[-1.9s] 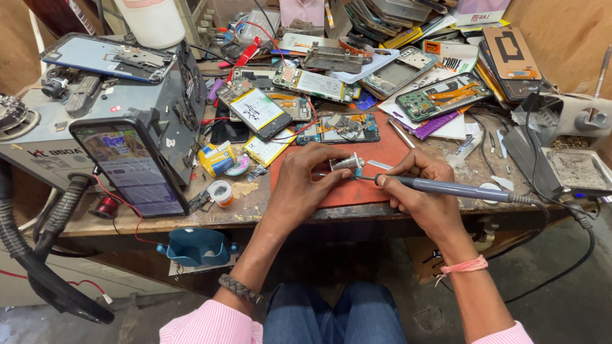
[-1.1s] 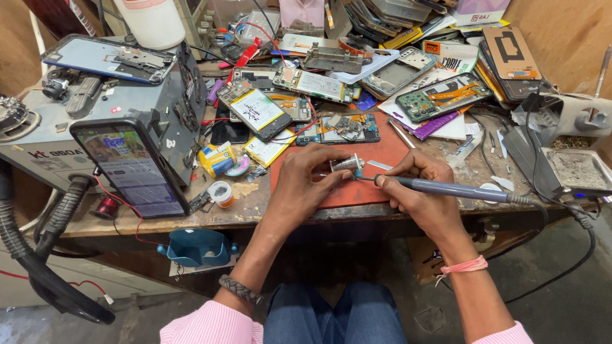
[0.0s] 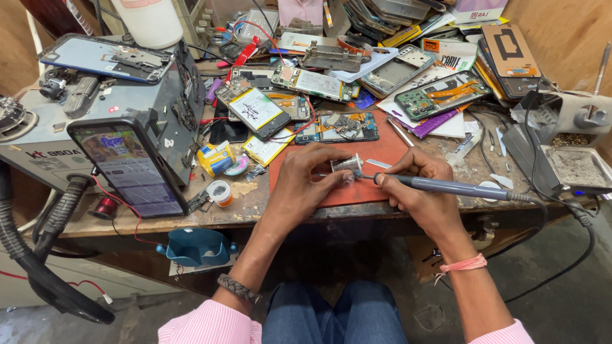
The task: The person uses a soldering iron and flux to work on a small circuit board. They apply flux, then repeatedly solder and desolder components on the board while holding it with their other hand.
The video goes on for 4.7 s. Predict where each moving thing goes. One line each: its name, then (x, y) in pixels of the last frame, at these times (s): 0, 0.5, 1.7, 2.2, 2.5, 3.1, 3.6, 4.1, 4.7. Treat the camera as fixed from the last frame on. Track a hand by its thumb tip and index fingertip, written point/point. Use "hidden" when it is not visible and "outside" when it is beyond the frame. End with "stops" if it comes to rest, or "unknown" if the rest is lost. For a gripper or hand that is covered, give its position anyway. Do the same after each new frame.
blue-grey soldering iron: (445, 187) (444, 188) (447, 187) (447, 188) (447, 188) (446, 189) (448, 188) (458, 174) (447, 185)
solder wire spool: (345, 164) (345, 166) (343, 160) (337, 158) (332, 159) (327, 149) stops
left hand: (349, 173)/(350, 155) (349, 174)/(349, 156) (346, 169)/(345, 150) (341, 167)/(339, 144) (337, 167)/(336, 151) (348, 183)/(342, 180) (347, 184)/(343, 180) (322, 157)/(322, 148) (344, 184)/(341, 180)
right hand: (380, 177)/(389, 179) (381, 177)/(390, 178) (383, 175)/(394, 179) (381, 179)/(392, 180) (383, 178)/(392, 179) (382, 179)/(391, 181) (387, 175)/(395, 178) (405, 154)/(409, 173) (391, 167)/(389, 171)

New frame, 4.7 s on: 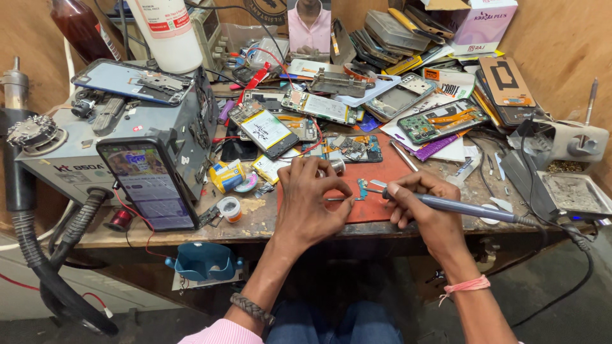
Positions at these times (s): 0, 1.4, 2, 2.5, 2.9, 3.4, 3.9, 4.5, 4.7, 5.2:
left hand: (349, 203)/(346, 199) (339, 193)/(335, 182) (346, 204)/(342, 201) (346, 204)/(342, 202) (346, 203)/(342, 201) (346, 203)/(343, 201) (349, 202)/(342, 195) (351, 196)/(346, 187) stops
right hand: (394, 188)/(392, 191) (381, 198)/(385, 198) (384, 200)/(390, 201) (383, 200)/(388, 200) (382, 200)/(388, 199) (383, 200)/(389, 198) (382, 203)/(395, 197) (390, 196)/(401, 189) stops

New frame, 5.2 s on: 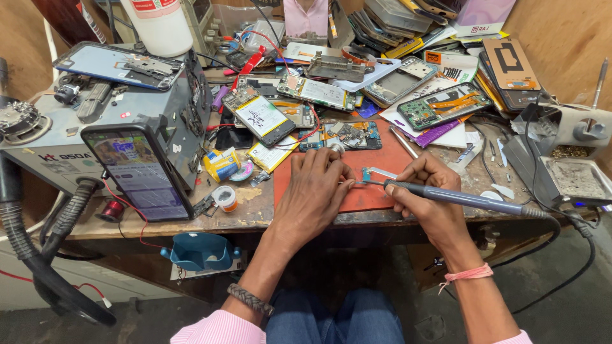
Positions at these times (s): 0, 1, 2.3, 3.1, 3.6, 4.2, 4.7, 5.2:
blue-grey soldering iron: (452, 196) (451, 196) (452, 195) (454, 196) (451, 192) (452, 195) (456, 193) (600, 226)
left hand: (352, 184)/(347, 175) (354, 189)/(346, 180) (353, 189)/(346, 181) (354, 188)/(346, 180) (354, 188)/(346, 180) (353, 188)/(346, 180) (332, 165)/(322, 140) (330, 162)/(326, 143)
right hand: (389, 187)/(401, 179) (389, 186)/(401, 182) (391, 184)/(402, 184) (391, 186)/(403, 185) (392, 182)/(402, 183) (390, 185)/(404, 185) (403, 167)/(404, 167) (564, 186)/(565, 177)

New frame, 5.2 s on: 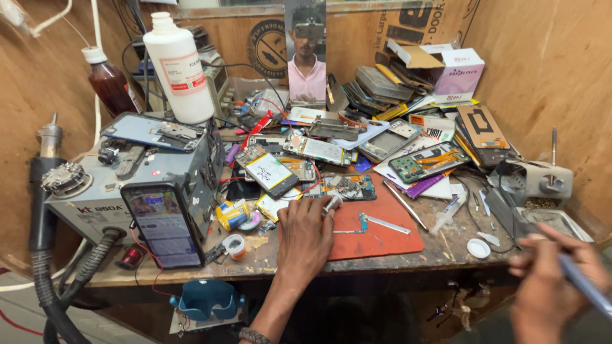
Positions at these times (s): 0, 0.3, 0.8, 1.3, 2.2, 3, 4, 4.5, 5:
blue-grey soldering iron: (574, 274) (584, 236) (584, 231) (582, 238) (575, 236) (598, 213) (588, 194) (574, 196) (578, 193)
right hand: (537, 238)/(537, 230) (557, 222)/(564, 221) (555, 215)/(560, 222) (552, 221)/(561, 224) (546, 221)/(557, 221) (576, 221)/(577, 221) (551, 190)/(550, 196) (539, 193)/(554, 188) (524, 194)/(541, 210)

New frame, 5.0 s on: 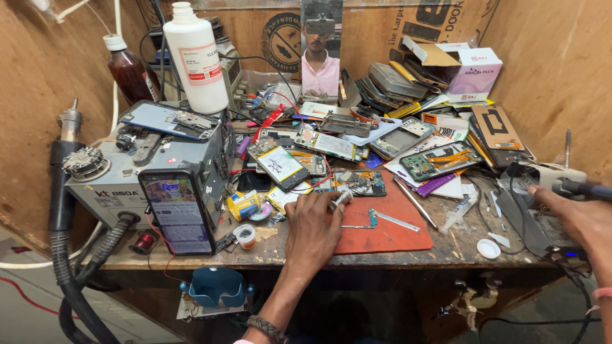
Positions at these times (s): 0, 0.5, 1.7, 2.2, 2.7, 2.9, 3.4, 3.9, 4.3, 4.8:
blue-grey soldering iron: (593, 190) (564, 187) stops
small blue circuit board: (372, 219) (372, 219) (368, 218) (369, 215) (367, 216) (365, 216) (364, 219) (364, 218) (363, 217) (354, 207)
metal tweezers: (415, 203) (415, 203) (409, 202) (392, 198) (417, 192) (402, 215) (380, 203) stops
flux syringe with yellow label: (457, 212) (457, 212) (457, 212) (457, 212) (457, 212) (457, 212) (454, 209) (421, 200) (410, 209) (401, 198)
left hand: (342, 208)/(337, 195) (340, 208)/(335, 194) (354, 229)/(352, 229) (356, 227)/(356, 225) (354, 227)/(354, 224) (350, 226)/(349, 225) (354, 229)/(353, 227) (364, 232)/(356, 222) (359, 224)/(350, 220) (342, 203)/(336, 203)
right hand: (535, 192)/(552, 208) (554, 210)/(556, 221) (391, 209)/(389, 209) (379, 204)/(383, 211) (395, 195)/(400, 210) (413, 198)/(422, 210) (458, 214)/(451, 199) (445, 188)/(447, 177) (405, 206)/(451, 170) (408, 189)/(451, 164)

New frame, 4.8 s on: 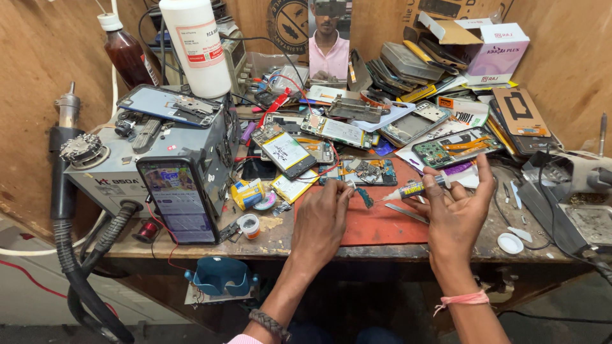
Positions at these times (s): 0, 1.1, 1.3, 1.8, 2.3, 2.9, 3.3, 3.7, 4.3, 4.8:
small blue circuit board: (364, 197) (371, 215) stops
left hand: (352, 193)/(345, 193) (363, 226)/(362, 199) (354, 218)/(360, 199) (368, 228)/(363, 207) stops
right hand: (424, 178)/(473, 151) (422, 176)/(445, 151) (421, 176)/(445, 153) (419, 175)/(445, 154) (420, 175)/(445, 156) stops

